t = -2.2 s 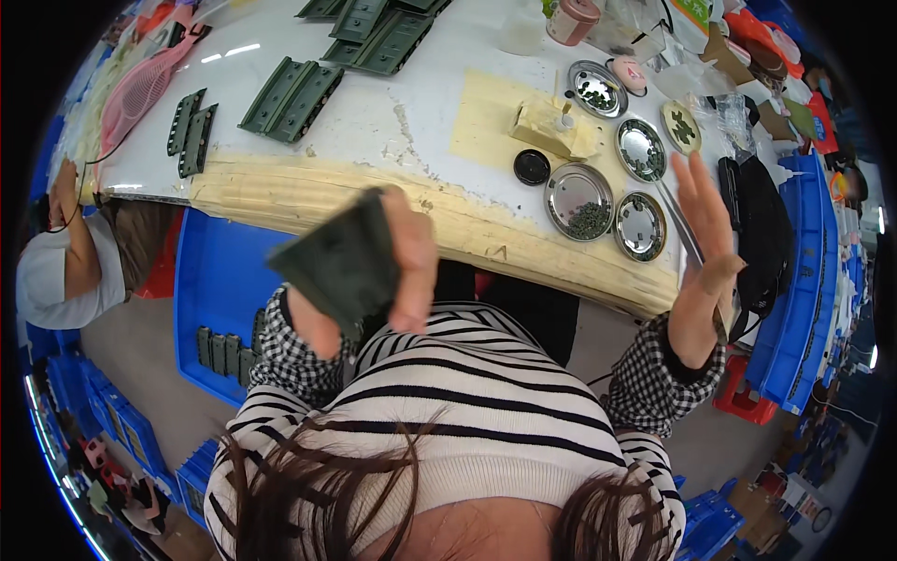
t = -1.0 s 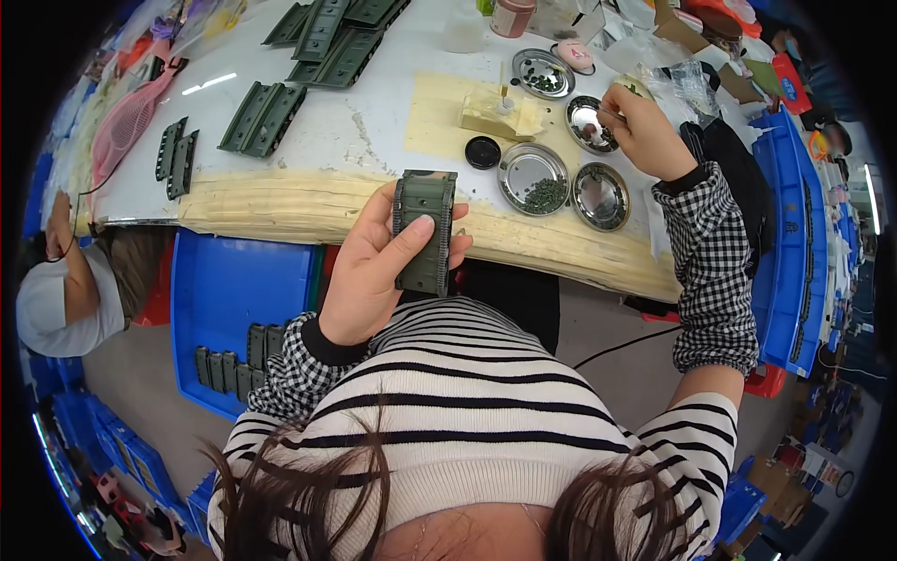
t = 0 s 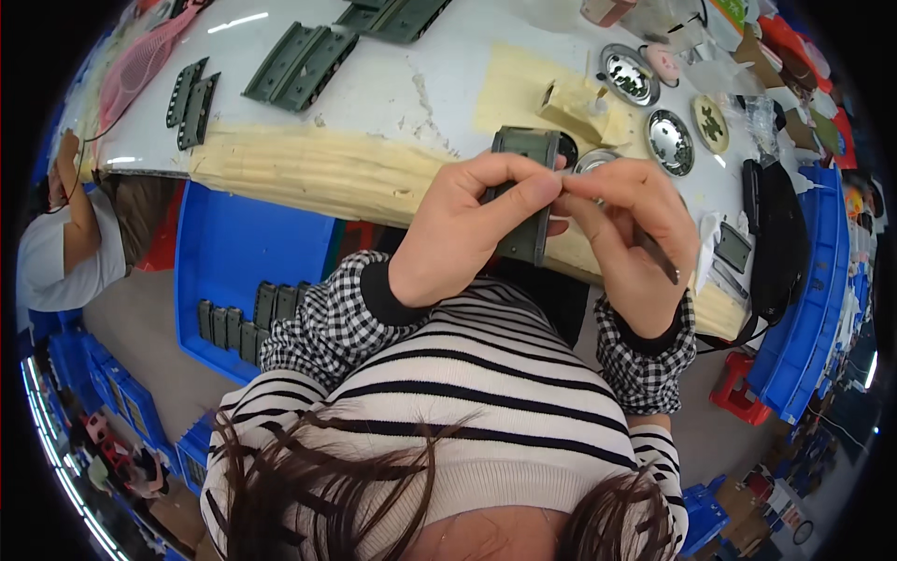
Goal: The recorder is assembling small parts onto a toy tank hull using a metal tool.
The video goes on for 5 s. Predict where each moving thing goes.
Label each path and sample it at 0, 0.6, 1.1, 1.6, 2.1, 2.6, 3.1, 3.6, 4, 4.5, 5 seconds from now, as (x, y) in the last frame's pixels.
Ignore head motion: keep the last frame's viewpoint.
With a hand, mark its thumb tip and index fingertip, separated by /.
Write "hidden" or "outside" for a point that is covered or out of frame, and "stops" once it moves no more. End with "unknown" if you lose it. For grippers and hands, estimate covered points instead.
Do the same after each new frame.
green toy tank hull: (524, 194) (513, 195) (524, 203) (525, 217) (525, 218) (526, 212) (525, 213) (527, 219) (517, 209) (517, 212) (524, 217)
metal tweezers: (653, 252) (652, 251) (603, 270) (590, 295) (597, 294) (634, 289) (622, 285) (596, 291) (640, 259) (670, 236) (654, 308)
left hand: (541, 180)/(561, 191) (524, 198)/(518, 114) (524, 221)/(536, 137) (524, 235)/(540, 155) (527, 239)/(543, 153) (528, 230)/(538, 140) (524, 230)/(533, 141) (522, 232)/(532, 143) (530, 218)/(533, 142) (526, 214)/(504, 116) (539, 205)/(559, 217)
right hand: (580, 200)/(575, 180) (598, 185)/(605, 169) (587, 189)/(591, 167) (586, 230)/(584, 190) (593, 232)/(588, 190) (596, 212)/(606, 183) (590, 209)/(595, 185) (597, 223)/(594, 184) (679, 229)/(686, 223) (671, 238)/(676, 231) (589, 237)/(595, 215)

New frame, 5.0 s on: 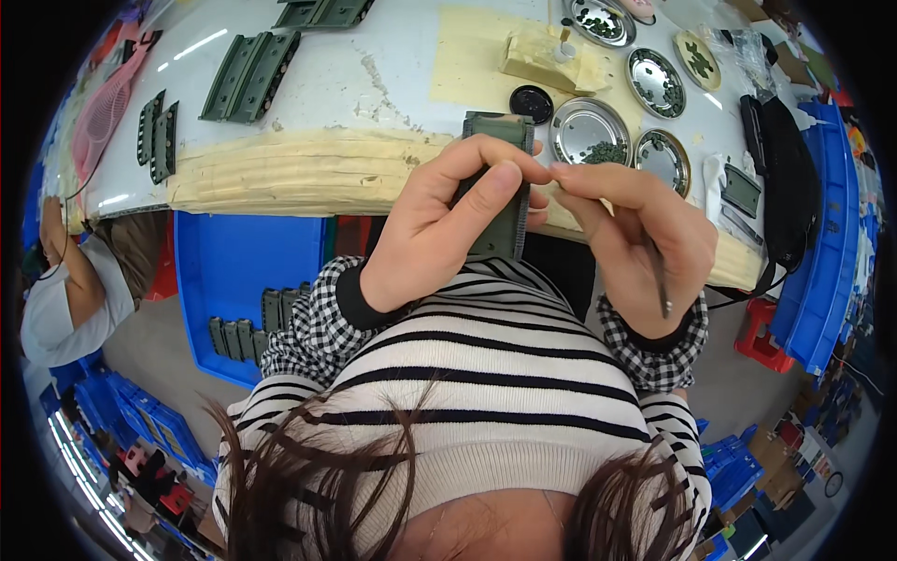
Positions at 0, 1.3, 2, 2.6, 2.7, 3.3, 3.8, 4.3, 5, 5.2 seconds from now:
green toy tank hull: (496, 187) (506, 152) (512, 152) (461, 174) (457, 177) (464, 195) (464, 179) (457, 158) stops
metal tweezers: (656, 271) (572, 243) (592, 235) (604, 66) (611, 70) (678, 151) (690, 116) (703, 171) (658, 162) (697, 140)
thin wooden glue stick: (565, 36) (565, 36) (565, 36) (563, 34) (564, 33) (543, 93) (586, 49) (590, 76) (529, 115) (579, 75)
left hand: (509, 171)/(537, 180) (493, 187)/(498, 77) (498, 187)/(502, 85) (448, 121)/(491, 90) (436, 119)/(493, 93) (439, 133)/(517, 119) (431, 117)/(497, 92) (484, 168)/(495, 98) (496, 176)/(512, 107) (494, 173)/(501, 100)
right hand: (571, 198)/(573, 172) (532, 143)/(531, 114) (539, 148)/(528, 115) (582, 62)/(575, 27) (588, 56)/(582, 22) (586, 76)/(571, 68) (628, 42)/(616, 38) (616, 66)/(612, 56) (559, 91)/(552, 81) (612, 58)/(605, 48)

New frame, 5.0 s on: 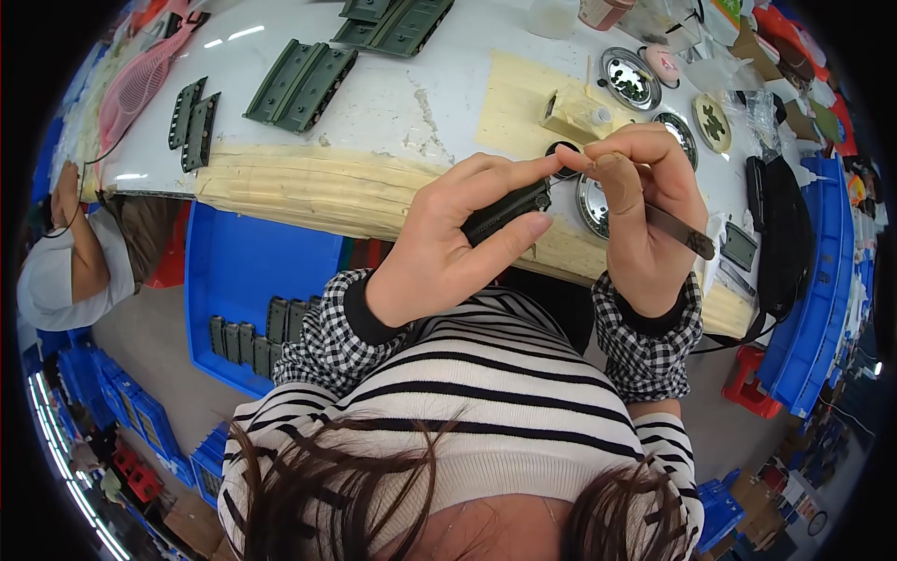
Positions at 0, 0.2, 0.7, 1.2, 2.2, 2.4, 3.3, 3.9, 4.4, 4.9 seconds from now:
green toy tank hull: (505, 213) (502, 207) (506, 192) (521, 207) (537, 228) (534, 227) (525, 230) (506, 214) (394, 118) (375, 125)
metal tweezers: (673, 227) (707, 210) (633, 143) (680, 278) (656, 238) (653, 236) (694, 231) (700, 226) (694, 225) (731, 232)
thin wooden glue stick: (572, 175) (618, 145) (602, 106) stops
left hand: (532, 223)/(553, 163) (531, 220)/(543, 154) (467, 204)/(526, 144) (486, 211)/(545, 158) (505, 226)/(551, 162) (502, 224)/(545, 160) (487, 181)/(558, 180) (462, 149)/(537, 157) (417, 123)/(385, 84) (328, 90)/(305, 90)
right hand: (599, 158)/(595, 148) (647, 134)/(642, 123) (617, 124)/(613, 99) (746, 364)/(659, 212) (580, 229)/(587, 193) (576, 225)/(585, 193) (700, 228)/(659, 189) (721, 235)/(667, 186) (717, 232)/(668, 190) (747, 225)/(715, 193)

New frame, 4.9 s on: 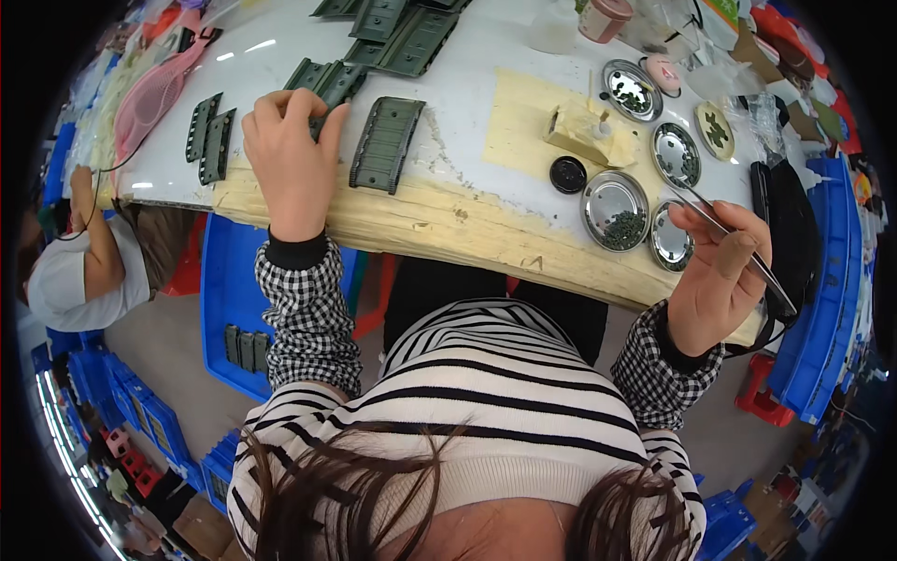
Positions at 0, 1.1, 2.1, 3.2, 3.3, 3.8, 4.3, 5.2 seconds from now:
green toy tank hull: (334, 93) (522, 207) (540, 219) (553, 237) (553, 237) (513, 197) (474, 193) (490, 196)
metal tweezers: (730, 240) (680, 240) (669, 238) (608, 337) (608, 336) (666, 213) (657, 203) (648, 268)
left hand: (341, 108)/(319, 109) (513, 210)/(525, 152) (530, 209)/(539, 231) (540, 207)/(557, 237) (542, 205)/(559, 236) (523, 218)/(501, 131) (495, 197)/(497, 149) (503, 180)/(511, 156)
right hand: (746, 232)/(714, 201) (647, 218)/(633, 212) (634, 224)/(629, 219) (568, 294)/(570, 259) (568, 294)/(570, 259) (629, 190)/(612, 183) (620, 182)/(606, 177) (593, 241)/(581, 226)

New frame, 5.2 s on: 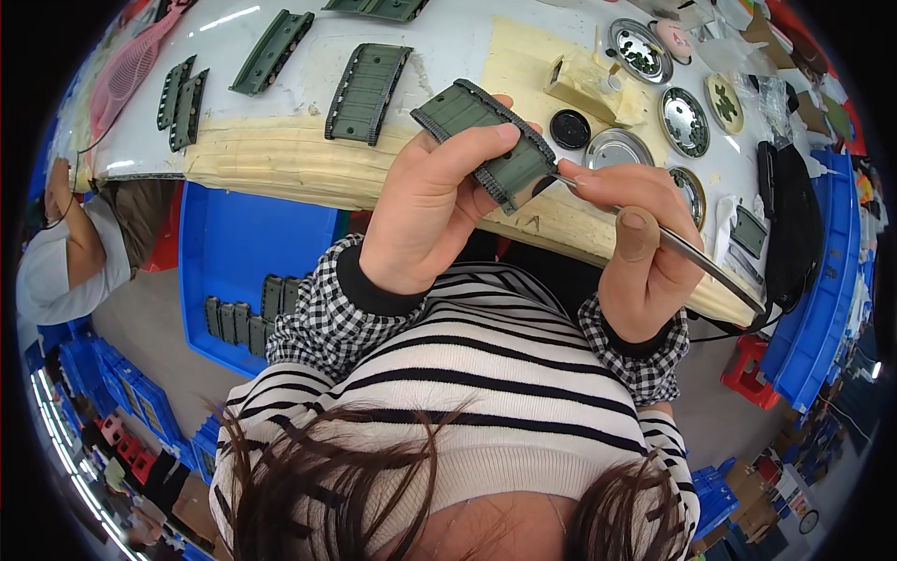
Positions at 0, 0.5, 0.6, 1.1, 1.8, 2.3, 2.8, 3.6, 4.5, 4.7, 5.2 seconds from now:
green toy tank hull: (485, 144) (484, 146) (485, 147) (483, 143) (482, 140) (481, 140) (488, 143) (510, 146) (516, 151) (515, 151) (484, 92)
metal tweezers: (664, 236) (661, 238) (657, 241) (674, 227) (674, 208) (669, 228) (677, 235) (651, 280) (650, 295) (648, 295) (726, 281)
left hand: (499, 129)/(508, 105) (500, 130)/(506, 106) (500, 130)/(506, 106) (514, 134)/(507, 100) (515, 134)/(502, 99) (513, 130)/(504, 97) (508, 127)/(510, 100) (519, 127)/(533, 106) (520, 129)/(544, 110) (519, 128)/(542, 110) (431, 47)/(497, 50)
right hand: (603, 201)/(590, 182) (594, 203)/(584, 181) (591, 203)/(584, 181) (608, 194)/(595, 180) (593, 186)/(588, 178) (583, 191)/(586, 175) (604, 198)/(595, 178) (577, 250)/(592, 203) (576, 268)/(591, 222) (575, 268)/(587, 220) (730, 307)/(691, 208)

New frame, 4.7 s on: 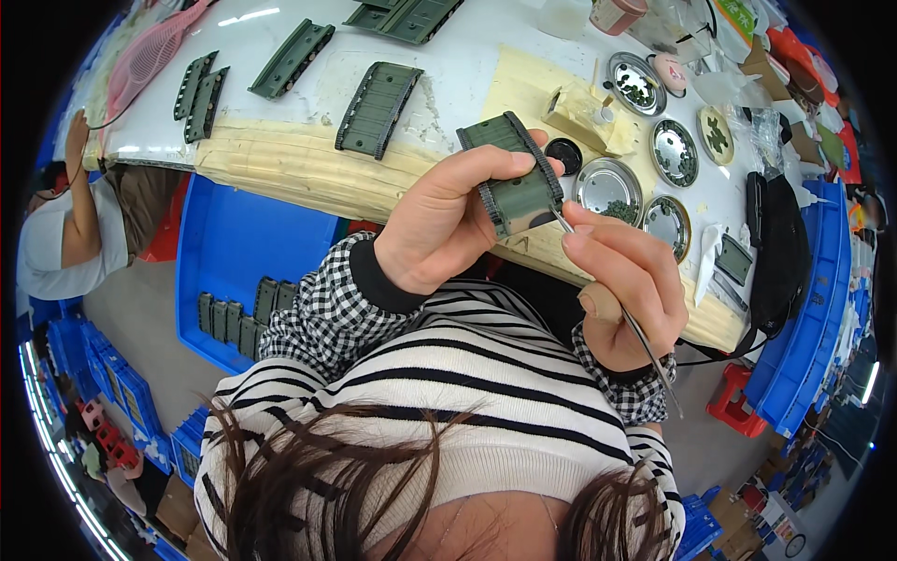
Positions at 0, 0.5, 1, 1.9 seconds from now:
green toy tank hull: (510, 174) (485, 118) (497, 78) (548, 139)
metal tweezers: (625, 310) (699, 297) (685, 306) (642, 301)
left hand: (515, 152)/(538, 137) (442, 73)/(501, 79) (414, 46)/(521, 79) (482, 72)/(566, 108)
right hand: (559, 284)/(570, 238) (701, 319)/(668, 230) (664, 315)/(647, 234) (606, 243)/(600, 199)

